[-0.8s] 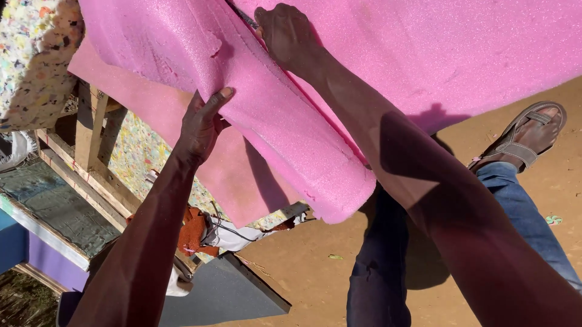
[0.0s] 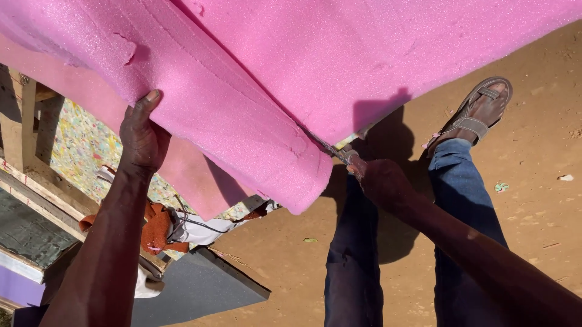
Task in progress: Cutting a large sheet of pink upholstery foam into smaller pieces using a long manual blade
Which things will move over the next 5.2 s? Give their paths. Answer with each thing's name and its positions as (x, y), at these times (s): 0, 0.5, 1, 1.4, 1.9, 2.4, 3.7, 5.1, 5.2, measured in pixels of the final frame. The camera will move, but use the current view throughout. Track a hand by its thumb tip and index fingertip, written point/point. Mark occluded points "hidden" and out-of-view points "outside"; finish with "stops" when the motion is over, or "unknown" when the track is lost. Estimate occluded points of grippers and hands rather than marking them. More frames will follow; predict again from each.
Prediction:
large pink foam sheet: (223, 91) (211, 98) (172, 80) (185, 80) (199, 84) (202, 100) (200, 122) (187, 102) (186, 100)
long metal blade: (323, 144) (379, 141) (170, 40) (186, 45) (209, 43) (307, 153) (297, 155) (239, 108) (240, 106)
left hand: (156, 94)/(155, 82) (153, 108)/(148, 91) (143, 108)/(144, 102) (163, 59)/(109, 89) (156, 75)/(136, 68) (146, 86)/(134, 82) (138, 111)/(132, 97) (132, 117)/(147, 119) (132, 117)/(148, 119)
right hand: (361, 172)/(352, 162) (428, 196)/(425, 202) (221, 121)/(228, 125) (244, 91)/(246, 89) (245, 64)/(249, 73) (333, 169)/(340, 179) (320, 173)/(319, 171) (272, 130)/(272, 131) (275, 133)/(275, 135)

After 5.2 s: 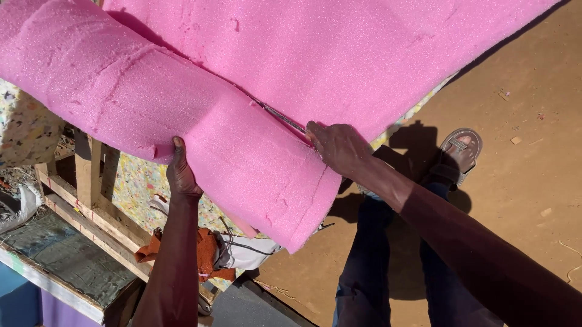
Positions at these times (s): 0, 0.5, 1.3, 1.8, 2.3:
large pink foam sheet: (227, 116) (229, 123) (228, 122) (227, 125) (225, 130)
long metal blade: (277, 114) (233, 73) (240, 78) (270, 107) (308, 148)
left hand: (181, 135)/(195, 139) (180, 137)/(194, 140) (182, 139)/(196, 143) (179, 146)/(195, 147) (182, 151)/(188, 153)
right hand: (314, 135)/(314, 139) (283, 109)/(284, 114) (296, 116)/(294, 118) (305, 129)/(302, 131) (343, 160)/(355, 184)

